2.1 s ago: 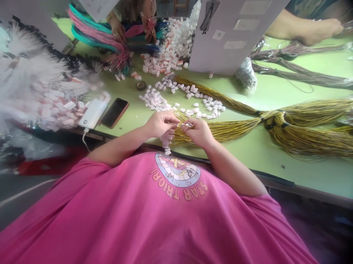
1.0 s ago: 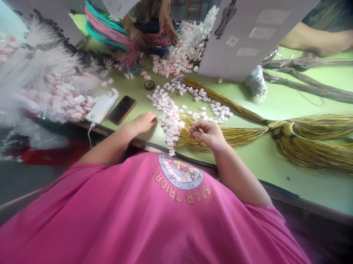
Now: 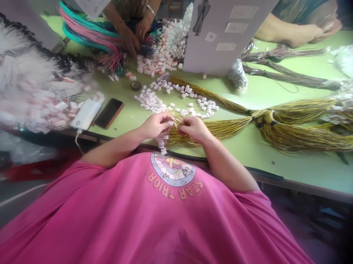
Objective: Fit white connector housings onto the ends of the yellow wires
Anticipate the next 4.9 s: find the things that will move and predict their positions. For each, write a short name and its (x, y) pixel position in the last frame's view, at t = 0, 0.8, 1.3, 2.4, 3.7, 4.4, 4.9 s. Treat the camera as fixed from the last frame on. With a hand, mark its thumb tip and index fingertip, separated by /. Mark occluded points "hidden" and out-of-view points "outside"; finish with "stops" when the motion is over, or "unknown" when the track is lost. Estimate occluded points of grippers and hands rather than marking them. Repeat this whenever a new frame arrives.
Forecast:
left hand: (172, 125)/(173, 124) (172, 126)/(173, 124) (172, 127)/(174, 127) (173, 128)/(172, 122) (145, 112)/(146, 109) (173, 124)/(173, 119) (175, 128)/(176, 125)

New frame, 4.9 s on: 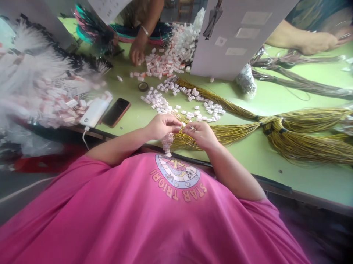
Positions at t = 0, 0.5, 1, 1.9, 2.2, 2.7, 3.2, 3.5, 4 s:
left hand: (181, 130)/(182, 127) (160, 114)/(163, 110) (150, 113)/(148, 110) (183, 122)/(183, 120) (181, 125)/(183, 120) (182, 128)/(182, 127) (177, 128)/(178, 127) (153, 108)/(156, 105) (161, 112)/(161, 109)

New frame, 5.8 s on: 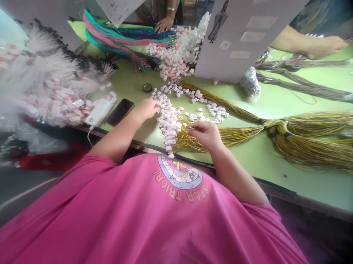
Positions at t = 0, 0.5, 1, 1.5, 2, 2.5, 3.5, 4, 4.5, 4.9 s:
small white connector housing: (148, 115) (148, 115) (148, 115) (148, 115) (148, 115) (159, 118) (188, 126) (185, 127) (183, 129) hidden
left hand: (160, 110)/(161, 111) (175, 121)/(177, 117) (183, 128)/(184, 123) (185, 131)/(185, 127) (177, 129)/(179, 127) (153, 116)/(153, 115) (188, 129)/(185, 127) (184, 132)/(184, 130) (184, 132)/(183, 132) (162, 110)/(162, 110)
right hand: (189, 130)/(186, 128) (187, 131)/(186, 131) (191, 132)/(187, 134) (187, 133)/(184, 133) (187, 134)/(181, 134) (189, 135)/(185, 135) (191, 132)/(187, 135) (188, 133)/(185, 135) (185, 134)/(180, 135) (191, 134)/(186, 133)

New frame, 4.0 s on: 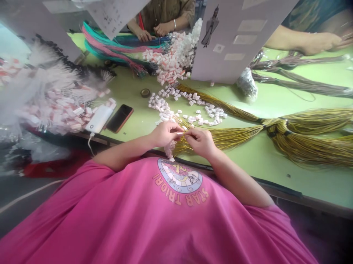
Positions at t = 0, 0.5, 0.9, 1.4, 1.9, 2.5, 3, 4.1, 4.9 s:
yellow wire bundle with white connectors: (233, 136) (231, 136) (232, 136) (231, 137) (232, 137) (233, 138) (232, 140) (227, 136) (221, 146)
left hand: (182, 136)/(183, 133) (182, 136)/(182, 135) (160, 115)/(160, 115) (172, 120)/(172, 117) (179, 132)/(180, 128) (179, 135)/(181, 132) (181, 135)/(184, 134) (178, 135)/(179, 135) (158, 91)/(156, 93)
right hand: (187, 136)/(183, 139) (184, 138)/(179, 139) (189, 138)/(184, 137) (187, 134)/(184, 138) (186, 136)/(187, 140) (184, 136)/(185, 141) (182, 135)/(185, 141) (177, 134)/(181, 140) (197, 145)/(191, 141)

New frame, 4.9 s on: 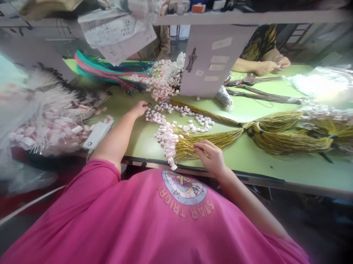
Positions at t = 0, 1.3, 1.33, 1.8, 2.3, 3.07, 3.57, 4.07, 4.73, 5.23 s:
black tape roll: (147, 106) (232, 158) (234, 158) (255, 146) (257, 126) (247, 139) (208, 134) (206, 122) (203, 109) (211, 136)
yellow wire bundle with white connectors: (218, 138) (218, 138) (218, 138) (221, 144) (229, 132) (229, 113) (242, 127) (235, 125) (229, 122) (233, 127)
left hand: (155, 106)/(153, 108) (225, 145)/(225, 146) (226, 145)/(227, 146) (238, 142)/(237, 127) (215, 143)/(218, 133) (197, 112)/(201, 107) (201, 132)/(211, 129) (206, 121)/(203, 125) (205, 118)/(205, 111) (204, 126)/(207, 109)
right hand: (197, 148)/(192, 146) (225, 148)/(227, 147) (227, 147)/(228, 148) (251, 137)/(252, 136) (266, 117)/(265, 122) (252, 128)/(252, 131) (206, 124)/(205, 128) unknown

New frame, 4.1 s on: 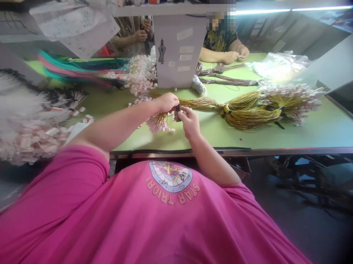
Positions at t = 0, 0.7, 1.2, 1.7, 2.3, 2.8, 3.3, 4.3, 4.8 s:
black tape roll: (176, 105) (173, 94) (179, 114) (176, 100) (181, 118) (150, 157) (188, 123) (186, 129) (136, 92)
yellow wire bundle with white connectors: (200, 104) (197, 104) (200, 106) (200, 107) (201, 108) (200, 101) (201, 103) (300, 98) (286, 103)
left hand: (179, 106)/(176, 110) (178, 103)/(178, 97) (177, 110)/(179, 96) (182, 109)/(179, 101) (182, 114)/(185, 106) (181, 97)/(179, 96) (175, 94)/(179, 96) (180, 134)/(185, 132) (142, 99)/(139, 101)

